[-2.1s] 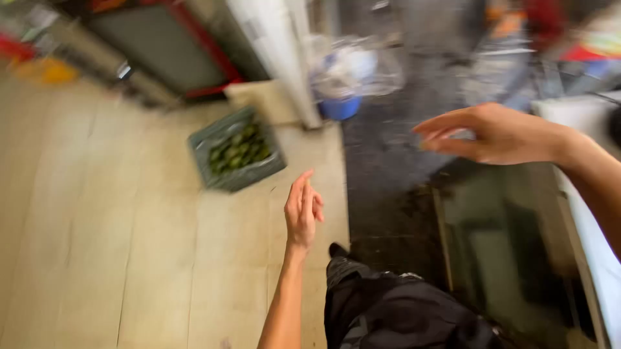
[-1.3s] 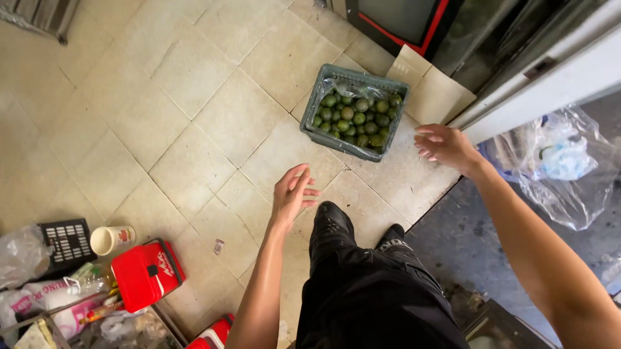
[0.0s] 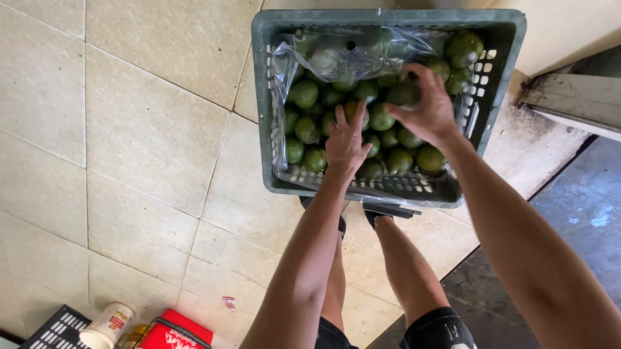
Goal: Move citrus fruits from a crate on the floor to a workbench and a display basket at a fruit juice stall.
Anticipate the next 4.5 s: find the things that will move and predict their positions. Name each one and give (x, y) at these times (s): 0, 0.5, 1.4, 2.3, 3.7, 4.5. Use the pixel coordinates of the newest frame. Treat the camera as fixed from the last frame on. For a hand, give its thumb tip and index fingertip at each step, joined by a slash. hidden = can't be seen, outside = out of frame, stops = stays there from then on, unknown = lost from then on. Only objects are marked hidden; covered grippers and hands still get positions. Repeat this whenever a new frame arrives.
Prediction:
yellow-green citrus fruit: (353, 113) (351, 113) (320, 123) (313, 167) hidden hidden
olive-green citrus fruit: hidden hidden (424, 116) (482, 162) hidden hidden
pair of dark green citrus fruits: hidden hidden (427, 150) (454, 187) hidden hidden
left hand: (370, 147)/(362, 100) (366, 132)/(358, 102) (337, 131)/(309, 114) (302, 164)/(321, 157) unknown
right hand: (386, 116)/(403, 79) (422, 99)/(439, 85) (426, 125)/(429, 130) (491, 163)/(456, 146) unknown

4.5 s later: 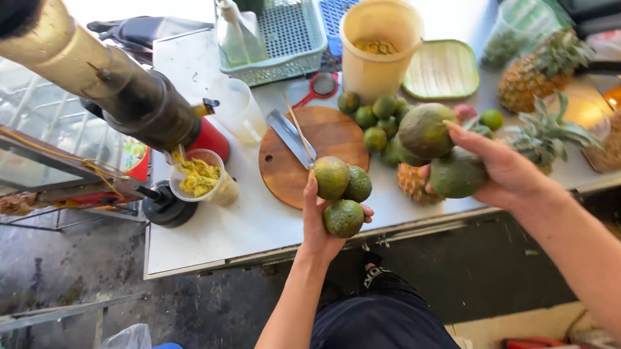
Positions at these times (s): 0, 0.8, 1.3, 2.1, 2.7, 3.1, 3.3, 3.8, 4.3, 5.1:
yellow-green citrus fruit: (330, 177) (302, 94) (283, 81) (294, 74) (303, 67) (305, 85) (307, 94) stops
olive-green citrus fruit: (428, 130) (297, 44) (282, 65) (293, 60) stops
pair of dark green citrus fruits: (446, 167) (319, 38) (305, 49) (295, 47) (292, 25) stops
pair of green citrus fruits: (349, 202) (298, 39) (275, 37) (264, 45) (264, 43) (266, 48) (267, 42) outside outside outside
left hand: (308, 180)/(352, 175) (285, 93)/(313, 91) (277, 80)/(294, 74) (311, 79)/(284, 66) (303, 83)/(281, 74) (268, 88)/(270, 73) (271, 87)/(272, 75) (272, 46)/(273, 38) (299, 39)/(290, 38) (306, 48)/(304, 44)
right hand: (456, 128)/(425, 129) (298, 49)/(311, 44) (286, 57)/(293, 60) (286, 46)/(294, 49) (302, 79)/(296, 69) (324, 118)/(310, 113) (307, 91)/(299, 85) (283, 47)/(284, 40) outside (282, 53)/(278, 42)

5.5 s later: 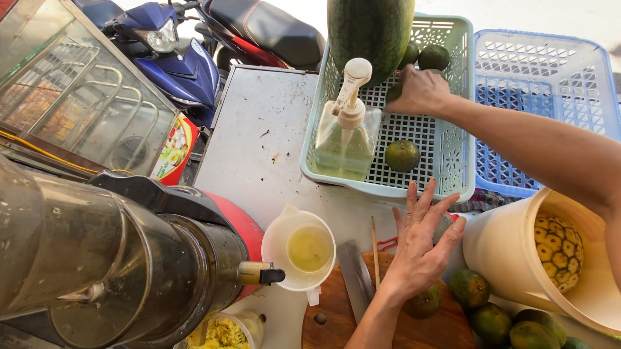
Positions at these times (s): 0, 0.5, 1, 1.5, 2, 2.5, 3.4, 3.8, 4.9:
olive-green citrus fruit: (402, 156) (402, 156) (402, 156) (402, 156) hidden hidden (401, 177) outside hidden
pair of green citrus fruits: (398, 92) (395, 83) (394, 89) (414, 104) (414, 104) hidden hidden hidden hidden
left hand: (462, 227)/(457, 199) (464, 232)/(464, 202) (464, 235)/(465, 206) (470, 256)/(466, 225) outside outside outside outside outside
right hand: (391, 114)/(411, 84) (406, 98)/(408, 69) (404, 102)/(402, 65) (428, 102)/(428, 64) outside/(304, 331) (408, 214)/(411, 205) (403, 229)/(396, 177) outside outside

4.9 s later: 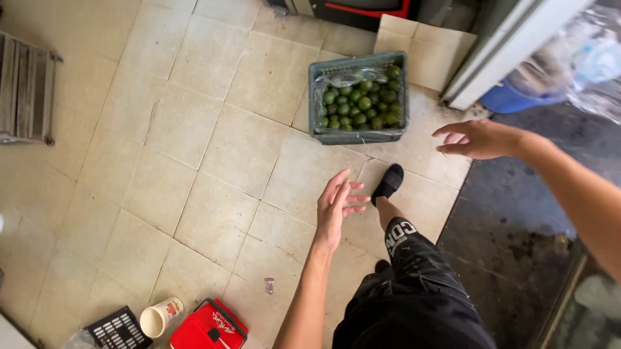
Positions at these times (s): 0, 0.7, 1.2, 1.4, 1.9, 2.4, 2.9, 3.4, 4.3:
yellow-tinged green citrus fruit: hidden (361, 112) (332, 123) (331, 127) (321, 127) (311, 125) (312, 126) (311, 127) (309, 132)
bright green citrus fruit: hidden hidden (348, 98) (350, 99) (319, 114) (305, 113) stops
dark green citrus fruit: hidden (348, 123) (348, 123) (348, 123) (348, 123) (329, 127) (327, 134) (326, 136) (327, 147)
handful of green citrus fruits: hidden hidden hidden hidden hidden hidden (333, 105) (337, 94) (374, 109)
left hand: (347, 181)/(347, 167) (324, 123)/(333, 122) (326, 116)/(332, 118) (325, 117)/(333, 122) (313, 115)/(327, 116) (296, 119)/(309, 110) (296, 119)/(309, 110) (295, 120)/(309, 111) (298, 118)/(317, 113)
right hand: (439, 146)/(432, 132) (358, 116)/(369, 105) (344, 111)/(349, 107) (348, 105)/(357, 95) (324, 108)/(326, 100) (318, 109)/(320, 100) (328, 111)/(335, 100) (328, 95)/(342, 89) (376, 102)/(375, 105)

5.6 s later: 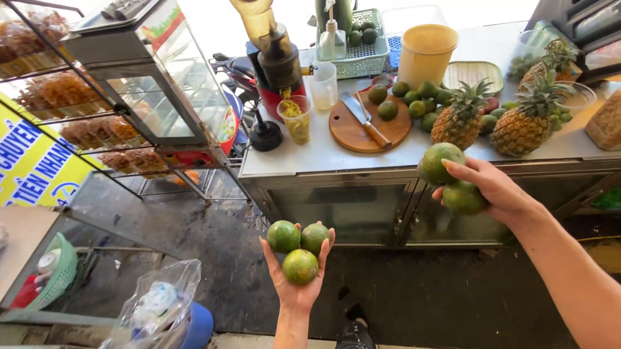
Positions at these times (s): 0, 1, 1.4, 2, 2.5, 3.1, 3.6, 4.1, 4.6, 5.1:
yellow-tinged green citrus fruit: (300, 267) (337, 118) (349, 99) (352, 92) (350, 93) (356, 69) (359, 52) (351, 60) (341, 66) (336, 70)
bright green citrus fruit: (283, 237) (316, 50) (337, 41) (345, 36) (342, 33) (336, 4) (338, 11) (345, 39) (340, 47) (340, 47)
dark green citrus fruit: (315, 238) (348, 109) (357, 89) (360, 82) (357, 83) (347, 57) (353, 44) hidden hidden hidden
handful of green citrus fruits: (451, 178) (350, 46) (338, 70) (344, 81) (340, 82) (331, 46) stops
left hand: (263, 241)/(297, 227) (320, 109)/(343, 107) (328, 96)/(348, 91) (333, 87)/(352, 84) (329, 88)/(347, 85) (330, 69)/(337, 65) (340, 70)/(344, 76) (349, 95)/(359, 97) (346, 99)/(355, 101) (341, 103)/(350, 104)
right hand: (449, 163)/(433, 166) (341, 31)/(343, 44) (326, 65)/(336, 74) (334, 78)/(340, 81) (335, 78)/(337, 76) (338, 66)/(338, 69) (346, 63)/(348, 58) (363, 75)/(350, 71) (343, 79)/(338, 71) (345, 75)/(338, 67)

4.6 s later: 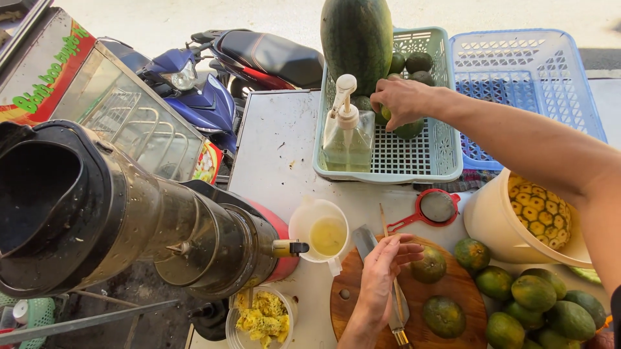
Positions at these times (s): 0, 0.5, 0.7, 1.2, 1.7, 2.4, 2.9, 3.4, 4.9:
yellow-tinged green citrus fruit: (388, 111) (377, 132) (377, 132) hidden hidden hidden hidden hidden hidden
left hand: (392, 240)/(412, 238) (381, 266)/(401, 261) (360, 299)/(385, 294) outside outside outside outside outside outside
right hand: (388, 133)/(379, 110) (394, 137)/(381, 115) (439, 137)/(431, 115) outside outside outside outside outside outside

